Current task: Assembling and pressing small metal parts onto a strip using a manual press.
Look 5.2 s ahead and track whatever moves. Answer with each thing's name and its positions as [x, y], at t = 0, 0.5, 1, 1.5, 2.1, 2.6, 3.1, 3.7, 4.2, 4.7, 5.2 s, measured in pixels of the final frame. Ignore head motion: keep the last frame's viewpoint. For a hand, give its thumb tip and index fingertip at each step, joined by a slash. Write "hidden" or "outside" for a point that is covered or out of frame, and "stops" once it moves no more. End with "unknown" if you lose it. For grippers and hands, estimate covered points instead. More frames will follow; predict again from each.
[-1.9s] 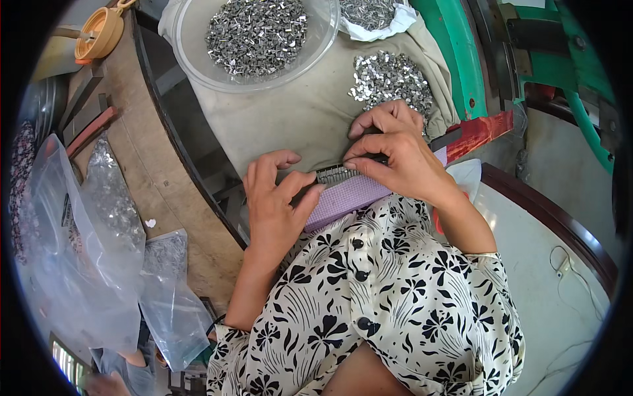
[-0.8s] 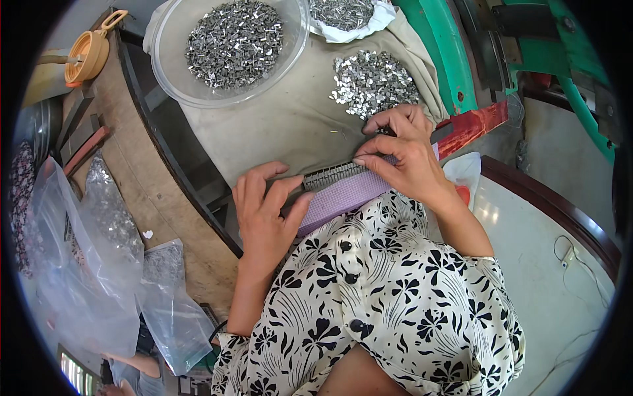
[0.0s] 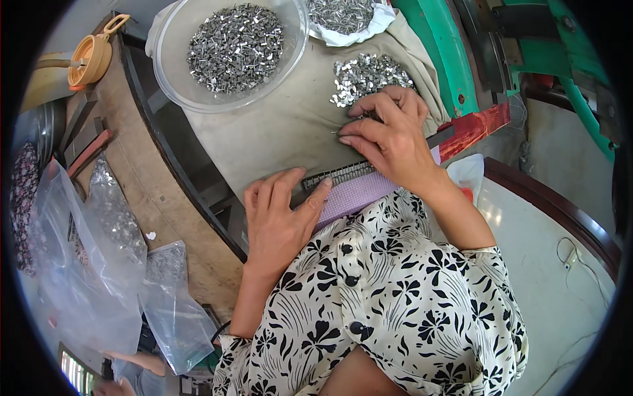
left hand: [315, 208]/[328, 182] [304, 201]/[295, 183] [308, 200]/[297, 183] [308, 201]/[298, 184] [302, 208]/[294, 196] [303, 208]/[296, 200] [302, 207]/[295, 200] [300, 208]/[293, 198] [300, 206]/[291, 193] [304, 200]/[296, 186] [311, 196]/[304, 182]
right hand: [351, 145]/[352, 136] [369, 167]/[371, 157] [368, 167]/[372, 160] [386, 165]/[384, 153] [371, 150]/[371, 138] [348, 146]/[350, 136] [354, 140]/[356, 132] [376, 172]/[377, 165] [372, 171]/[372, 163] [389, 175]/[386, 164] [443, 146]/[446, 127]

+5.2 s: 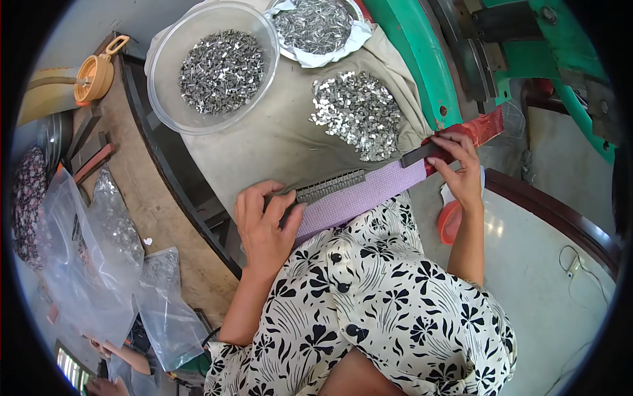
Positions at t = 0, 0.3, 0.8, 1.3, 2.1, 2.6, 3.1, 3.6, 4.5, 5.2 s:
slotted metal jig bar: [330, 185] [330, 186] [325, 187] [321, 187] [331, 192] [325, 168] [500, 95] [489, 120] [465, 75] [464, 68]
flat dark metal cover bar: [423, 152] [430, 165] [329, 186] [323, 191] [335, 198] [338, 164] [518, 98] [505, 123] [483, 74] [482, 69]
left hand: [298, 210]/[290, 196] [297, 215]/[287, 196] [289, 198]/[281, 201] [299, 201]/[288, 205] [301, 219]/[298, 201] [288, 180]/[290, 162] [482, 62]/[488, 58] [482, 83]/[480, 81] [464, 106]/[478, 87] [466, 108]/[481, 87]
right hand: [432, 160]/[434, 140] [433, 175]/[437, 157] [359, 191]/[357, 172] [353, 196]/[348, 176] [364, 198]/[363, 182] [359, 174]/[362, 158] [502, 122]/[514, 114] [486, 134]/[495, 131] [472, 115]/[477, 104] [475, 69]/[472, 62]

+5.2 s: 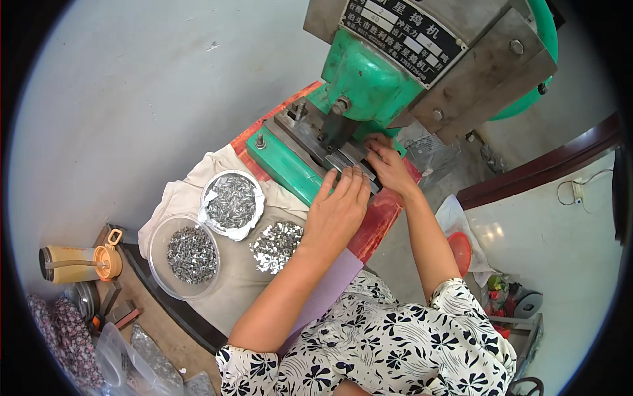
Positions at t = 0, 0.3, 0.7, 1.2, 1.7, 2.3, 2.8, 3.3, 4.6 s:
slotted metal jig bar: [348, 164] [351, 166] [352, 166] [349, 175] [349, 172] [348, 173] [346, 178] [355, 166] [333, 148]
flat dark metal cover bar: [354, 161] [356, 162] [357, 162] [353, 171] [353, 169] [352, 169] [350, 174] [359, 163] [337, 145]
left hand: [357, 200]/[360, 175] [356, 198]/[361, 175] [354, 195]/[362, 176] [348, 202]/[325, 154] [365, 203]/[319, 142] [364, 196]/[319, 148] [360, 199]/[322, 155] [363, 189]/[331, 147] [345, 165]/[312, 128]
right hand: [362, 154]/[359, 147] [363, 148]/[356, 145] [361, 150]/[355, 148] [377, 199]/[377, 189] [374, 196]/[373, 186] [484, 140]/[478, 129] [523, 109]/[515, 85] [569, 91]/[567, 85] [514, 93]/[512, 82]

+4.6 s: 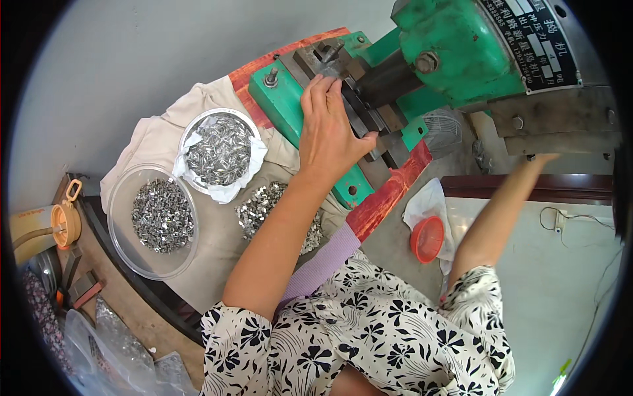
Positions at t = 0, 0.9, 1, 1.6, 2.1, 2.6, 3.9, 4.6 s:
slotted metal jig bar: [356, 111] [357, 112] [357, 112] [362, 135] [372, 138] [392, 138] [306, 225] [170, 187]
flat dark metal cover bar: [362, 109] [363, 110] [363, 110] [369, 133] [379, 136] [395, 135] [306, 225] [320, 253]
right hand: [557, 122]/[558, 109] [600, 131]/[597, 111] [597, 133]/[594, 112] [605, 129]/[599, 114] [585, 153]/[581, 127] [415, 120]/[408, 110] [336, 224]/[330, 204] [334, 224]/[327, 217]

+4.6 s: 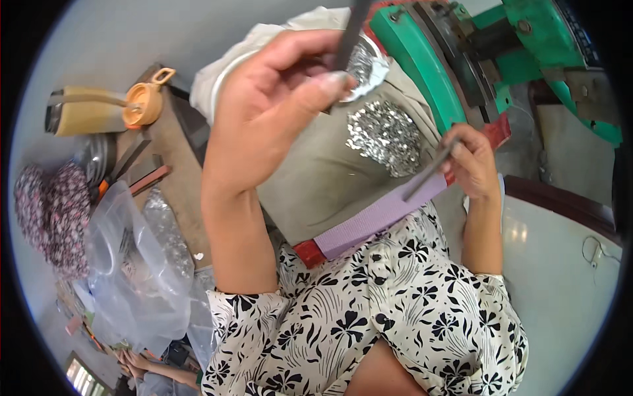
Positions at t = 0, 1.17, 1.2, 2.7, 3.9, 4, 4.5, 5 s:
slotted metal jig bar: [349, 40] [365, 195] stops
flat dark metal cover bar: [430, 171] [453, 151] stops
left hand: [336, 84]/[342, 49] [339, 201]/[339, 187] [338, 197]/[337, 184] [336, 165]/[335, 156] [337, 184]/[333, 173] [337, 183]/[332, 174] [342, 184]/[339, 178] [341, 190]/[339, 183]
right hand: [448, 145]/[440, 139] [372, 184]/[368, 173] [370, 184]/[367, 174] [363, 165]/[357, 156] [369, 202]/[369, 193] [371, 205]/[369, 195] [366, 165]/[368, 159] [367, 211]/[368, 203]

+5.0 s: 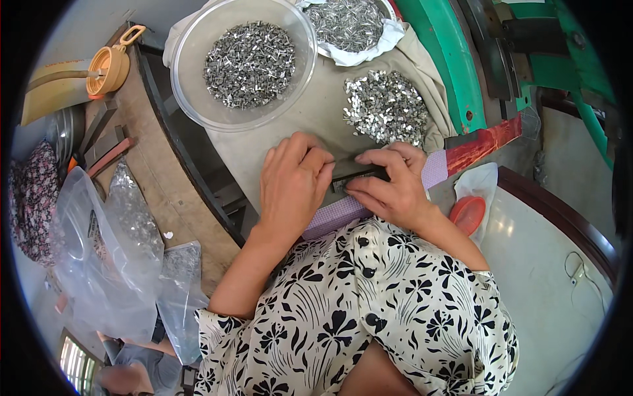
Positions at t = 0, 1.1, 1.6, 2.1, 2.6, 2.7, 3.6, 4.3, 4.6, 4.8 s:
slotted metal jig bar: [354, 179] [356, 183] [345, 186] [362, 181] [340, 185] [340, 185] [349, 184] [373, 176] [367, 178] [367, 178]
left hand: [327, 168]/[325, 161] [339, 197]/[338, 185] [336, 201]/[332, 185] [343, 196]/[342, 183] [338, 199]/[330, 178] [339, 200]/[332, 179] [343, 197]/[339, 180] [348, 194]/[347, 181] [347, 184]/[345, 174] [343, 154]/[341, 145]
right hand: [355, 195]/[357, 186] [374, 178]/[372, 171] [367, 186]/[354, 181] [362, 157]/[363, 150] [357, 189]/[358, 181] [358, 185]/[357, 176] [362, 180]/[365, 173] [385, 149]/[379, 139] [373, 150]/[366, 144] [375, 153]/[372, 147]

